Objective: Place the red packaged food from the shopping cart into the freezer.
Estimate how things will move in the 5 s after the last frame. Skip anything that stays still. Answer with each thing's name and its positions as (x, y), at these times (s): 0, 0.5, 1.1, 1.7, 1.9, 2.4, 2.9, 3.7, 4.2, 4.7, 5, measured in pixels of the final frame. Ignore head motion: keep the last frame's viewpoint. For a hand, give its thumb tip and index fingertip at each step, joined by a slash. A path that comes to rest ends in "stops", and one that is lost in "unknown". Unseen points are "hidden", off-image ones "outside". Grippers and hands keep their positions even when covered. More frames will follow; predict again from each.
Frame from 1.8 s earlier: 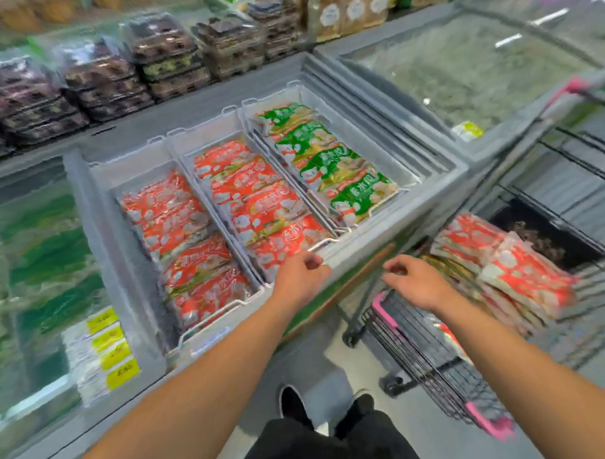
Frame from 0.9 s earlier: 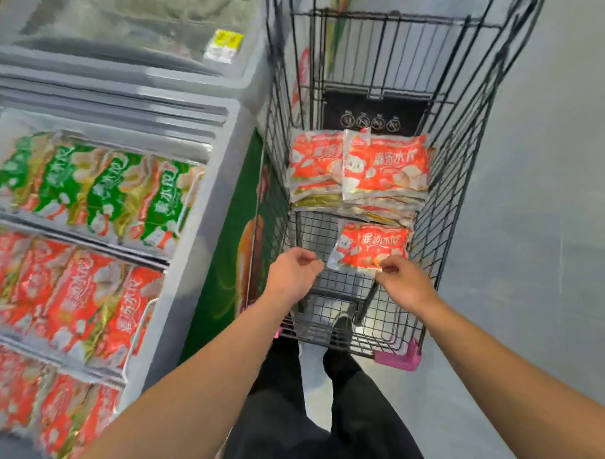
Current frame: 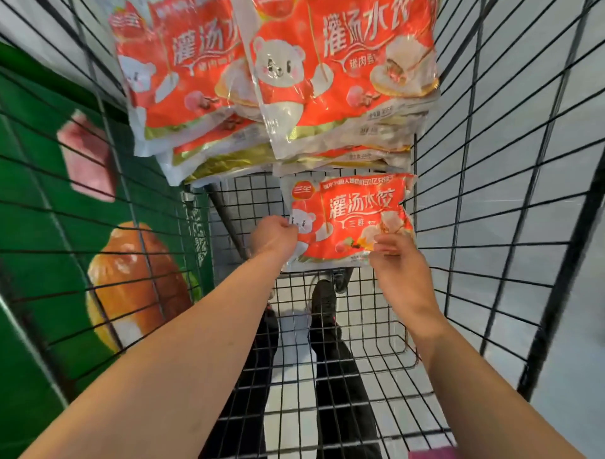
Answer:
red dumpling bag with clear edges: (348, 218) (289, 225) (310, 234) (318, 241) (323, 264) outside outside outside outside outside outside
left hand: (292, 224)/(293, 228) (225, 226)/(233, 233) (246, 233)/(247, 236) (249, 255)/(254, 269) (197, 320)/(205, 356) outside outside outside outside outside outside
right hand: (373, 251)/(375, 235) (359, 217)/(358, 212) (379, 230)/(372, 235) (390, 231)/(388, 240) (438, 258)/(443, 290) outside outside outside outside outside outside

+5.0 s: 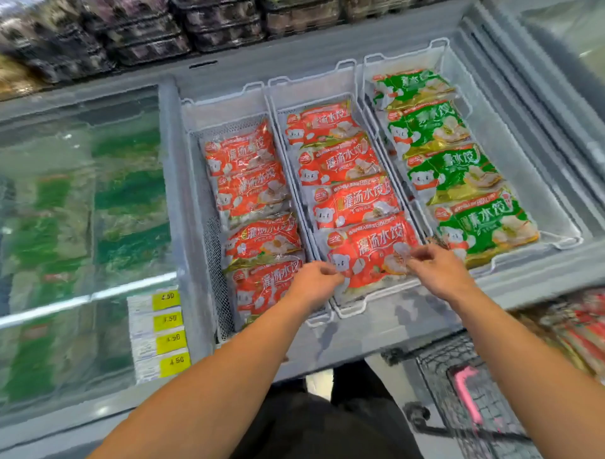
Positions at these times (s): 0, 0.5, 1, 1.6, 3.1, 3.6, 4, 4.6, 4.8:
red dumpling bag with clear edges: outside outside outside outside outside outside (588, 400) outside outside
black wire shopping cart with pink corners: (520, 374) (520, 374) (520, 374) outside (596, 440) stops
left hand: (342, 278)/(344, 280) (425, 366)/(428, 360) outside outside/(484, 440) (566, 427)/(551, 404) outside/(601, 389) (577, 353)/(562, 349) outside (603, 346)/(585, 345)
right hand: (406, 259)/(409, 254) (489, 420)/(491, 412) outside outside outside outside outside outside outside

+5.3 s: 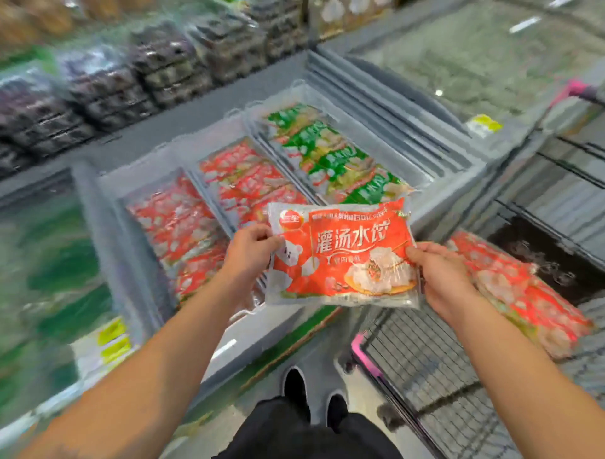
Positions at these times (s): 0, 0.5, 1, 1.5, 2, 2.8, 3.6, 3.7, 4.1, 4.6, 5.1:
red dumpling bag with clear edges: (342, 253) (230, 326) (200, 293) (204, 245) (209, 285) (212, 300) (212, 300) (212, 300) (212, 300) hidden hidden
red dumpling bag with clear edges: (492, 268) (492, 268) (492, 268) (492, 268) (492, 268) (492, 268) (492, 268) (492, 268) (492, 268) (492, 268) (486, 255)
left hand: (281, 243)/(275, 252) (158, 349)/(160, 365) (134, 314)/(140, 328) (153, 267)/(161, 267) (173, 285)/(177, 294) (178, 293)/(180, 292) (379, 326)/(376, 320) (401, 323)/(400, 318) (441, 309)/(439, 306) (474, 264)/(471, 265) (471, 255)/(462, 251)
right hand: (399, 250)/(398, 249) (286, 277)/(283, 284) (254, 261)/(253, 264) (236, 220)/(238, 223) (222, 275)/(230, 270) (232, 279)/(236, 273) (458, 375)/(459, 370) (478, 375)/(477, 371) (507, 359)/(504, 355) (517, 313)/(517, 314) (511, 281)/(510, 284)

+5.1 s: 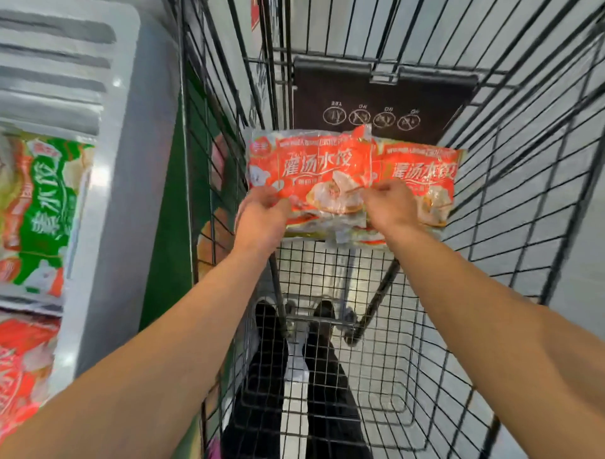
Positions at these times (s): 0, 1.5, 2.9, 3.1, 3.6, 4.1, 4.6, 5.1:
red dumpling bag with clear edges: (310, 175) (363, 231) outside outside outside outside outside outside
left hand: (290, 196)/(279, 192) (279, 244)/(286, 249) outside outside outside outside outside outside
right hand: (362, 188)/(365, 188) (442, 236)/(432, 247) outside outside outside outside outside outside

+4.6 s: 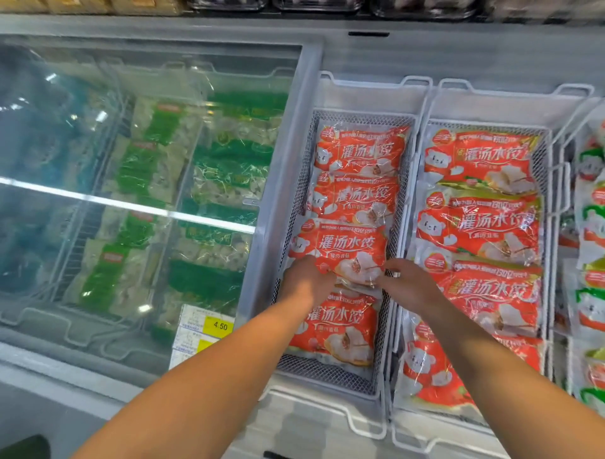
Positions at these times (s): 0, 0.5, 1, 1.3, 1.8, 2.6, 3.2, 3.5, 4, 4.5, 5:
left hand: (336, 271)/(332, 270) (328, 330)/(326, 303) outside outside outside outside outside outside outside outside outside
right hand: (376, 275)/(380, 264) (379, 341)/(389, 320) outside outside outside outside outside outside outside outside outside

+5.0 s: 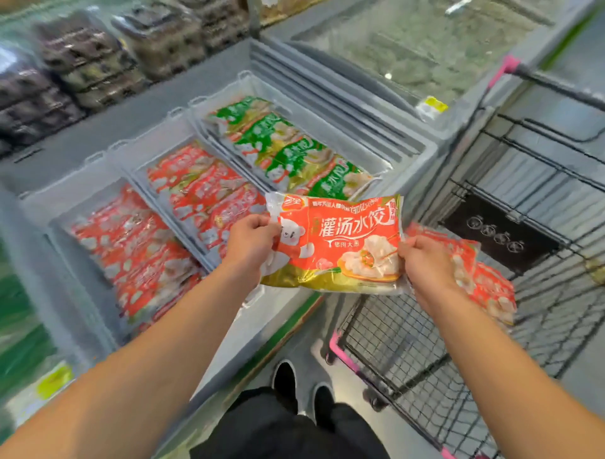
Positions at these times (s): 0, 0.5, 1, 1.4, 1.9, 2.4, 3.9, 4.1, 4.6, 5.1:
red dumpling bag with gold stripe: (334, 243) (222, 282) (150, 327) (167, 305) (163, 238) (144, 235) (127, 252) stops
left hand: (278, 226)/(278, 229) (128, 337)/(121, 347) (30, 411)/(22, 423) (61, 365)/(58, 371) (76, 254)/(76, 253) (78, 243)/(77, 238) (111, 299)/(111, 297) (198, 309)/(196, 309) (354, 310)/(355, 301) (411, 274)/(409, 260)
right hand: (399, 246)/(393, 251) (277, 255)/(278, 263) (185, 284)/(182, 294) (179, 267)/(175, 276) (166, 198)/(163, 200) (139, 193)/(134, 196) (194, 275)/(196, 267) (280, 300)/(281, 291) (447, 341)/(448, 333) (463, 320)/(470, 309)

